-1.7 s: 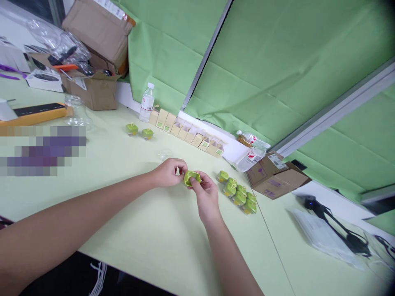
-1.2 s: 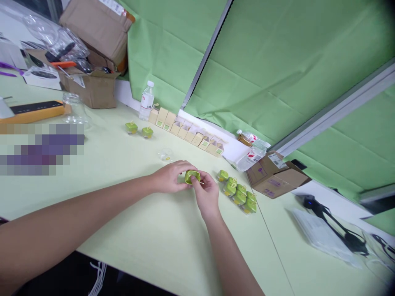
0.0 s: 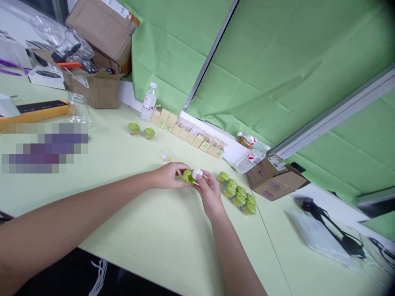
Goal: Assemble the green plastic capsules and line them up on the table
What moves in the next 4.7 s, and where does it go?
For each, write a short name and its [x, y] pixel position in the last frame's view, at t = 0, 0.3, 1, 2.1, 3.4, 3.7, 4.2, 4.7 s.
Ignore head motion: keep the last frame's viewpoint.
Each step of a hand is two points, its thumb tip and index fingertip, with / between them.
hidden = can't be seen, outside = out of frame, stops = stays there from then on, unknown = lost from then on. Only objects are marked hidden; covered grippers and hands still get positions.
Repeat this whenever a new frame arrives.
left hand: [187, 185]/[192, 178] [190, 183]/[192, 175] [192, 178]/[194, 177] [195, 175]/[197, 174] [192, 174]/[197, 175] [190, 169]/[195, 170] stops

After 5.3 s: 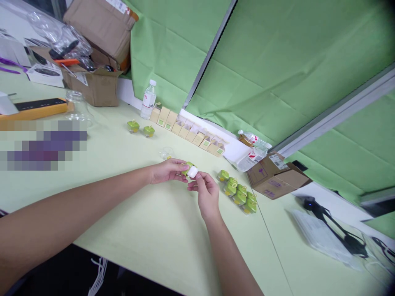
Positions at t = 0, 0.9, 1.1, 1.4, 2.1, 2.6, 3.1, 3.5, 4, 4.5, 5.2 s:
green capsule lid: [188, 169] [186, 181] [190, 178] [195, 176] [190, 180] [217, 179] [223, 178] stops
clear capsule cup: [167, 154] [167, 154] [168, 154] [169, 155] [188, 184] [215, 184] [217, 184] [219, 183] stops
left hand: [190, 167]/[195, 170] [187, 189]/[199, 168] [182, 162]/[186, 146] [170, 162]/[173, 145] [188, 188]/[197, 171] [186, 183]/[193, 168] [185, 183]/[193, 168] [185, 184]/[193, 170] [185, 183]/[192, 172] [184, 185]/[191, 182] [185, 183]/[190, 179]
right hand: [198, 173]/[194, 175] [191, 178]/[188, 177] [195, 175]/[193, 175] [201, 173]/[199, 173] [194, 178]/[189, 177] [224, 178]/[222, 175] [204, 178]/[209, 172] [205, 173]/[215, 170] [207, 171]/[211, 165] [230, 163]/[229, 159] [224, 163]/[223, 162]

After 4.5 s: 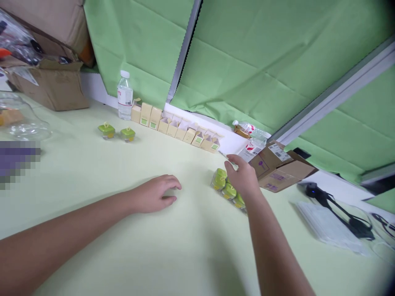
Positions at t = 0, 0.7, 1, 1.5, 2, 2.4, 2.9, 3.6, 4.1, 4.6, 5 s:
green capsule lid: [128, 132] [128, 132] [128, 136] [142, 141] [178, 186] [180, 182] [184, 174] [178, 182] stops
clear capsule cup: [128, 138] [128, 138] [127, 142] [140, 147] [173, 190] [171, 187] [164, 177] [154, 160] stops
white capsule insert: hidden hidden hidden hidden hidden hidden [180, 180] [175, 187] stops
left hand: [173, 198]/[181, 191] [174, 194]/[181, 188] [136, 143]/[135, 134] [144, 152]/[145, 145] [174, 195]/[181, 182] [174, 194]/[185, 171] [166, 173]/[174, 160] [169, 188]/[186, 181] [172, 189]/[190, 181] [170, 188]/[189, 180] [169, 188]/[189, 178]
right hand: [225, 163]/[225, 157] [219, 162]/[218, 160] [173, 184]/[169, 180] [167, 191]/[160, 192] [178, 181]/[177, 177] [188, 176]/[185, 178] [186, 176]/[187, 173] [174, 185]/[173, 179] [178, 186]/[175, 182] [176, 186]/[175, 180] [174, 189]/[173, 177]

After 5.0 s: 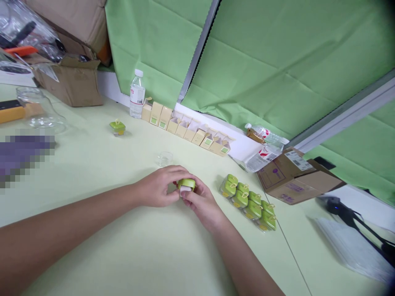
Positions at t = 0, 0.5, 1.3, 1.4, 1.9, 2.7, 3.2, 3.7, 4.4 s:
green capsule lid: [186, 183] [186, 180] [175, 178] [172, 177] [173, 185] hidden hidden hidden hidden
white capsule insert: [186, 189] [184, 195] [193, 185] [193, 185] [192, 185] [190, 185] [188, 187] stops
left hand: [177, 190]/[199, 181] [178, 185]/[194, 174] [173, 174]/[178, 170] [172, 174]/[178, 170] [182, 184]/[190, 181] [182, 184]/[185, 188] [179, 187]/[180, 190] [181, 186]/[181, 189] [178, 183]/[177, 186]
right hand: [182, 192]/[181, 178] [184, 206]/[180, 179] [193, 193]/[190, 181] [194, 192]/[192, 182] [191, 191]/[192, 184] [185, 192]/[188, 174] [183, 195]/[185, 176] stops

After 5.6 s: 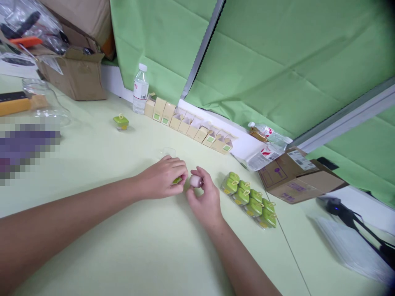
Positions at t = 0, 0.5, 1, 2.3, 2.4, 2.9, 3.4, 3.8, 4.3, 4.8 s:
white capsule insert: [196, 181] [189, 186] [194, 181] [194, 181] [192, 182] [192, 185] [193, 182] [194, 180] stops
left hand: [181, 181]/[182, 184] [183, 184]/[181, 187] [180, 181]/[181, 183] [181, 180]/[183, 182] [184, 181]/[186, 182] [184, 185]/[187, 191] [184, 181]/[186, 183] [183, 177]/[183, 178] stops
right hand: [192, 189]/[196, 168] [186, 192]/[189, 170] [191, 188]/[195, 169] [191, 187]/[194, 171] [188, 188]/[192, 171] [187, 192]/[188, 173] [188, 189]/[192, 172] [187, 184]/[192, 171] [198, 175]/[192, 176] [190, 180]/[190, 169]

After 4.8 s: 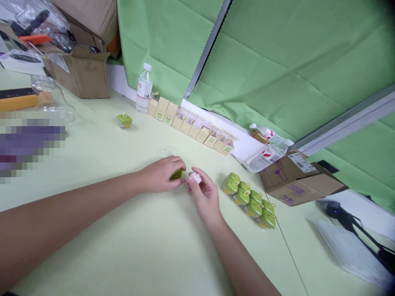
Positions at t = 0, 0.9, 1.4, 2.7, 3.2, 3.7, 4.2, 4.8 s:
green capsule lid: [177, 174] [176, 176] [176, 176] [176, 172] [182, 171] [185, 172] [185, 174] [188, 175]
white capsule insert: [195, 178] [196, 184] [197, 186] hidden hidden hidden hidden hidden
left hand: [183, 179]/[185, 174] [183, 181]/[186, 175] [182, 181]/[185, 176] [176, 179]/[186, 170] [191, 179]/[194, 164] [190, 163]/[195, 165] [190, 165]/[196, 172] [191, 168]/[198, 172]
right hand: [192, 178]/[192, 168] [193, 183]/[190, 180] [196, 185]/[191, 182] unknown

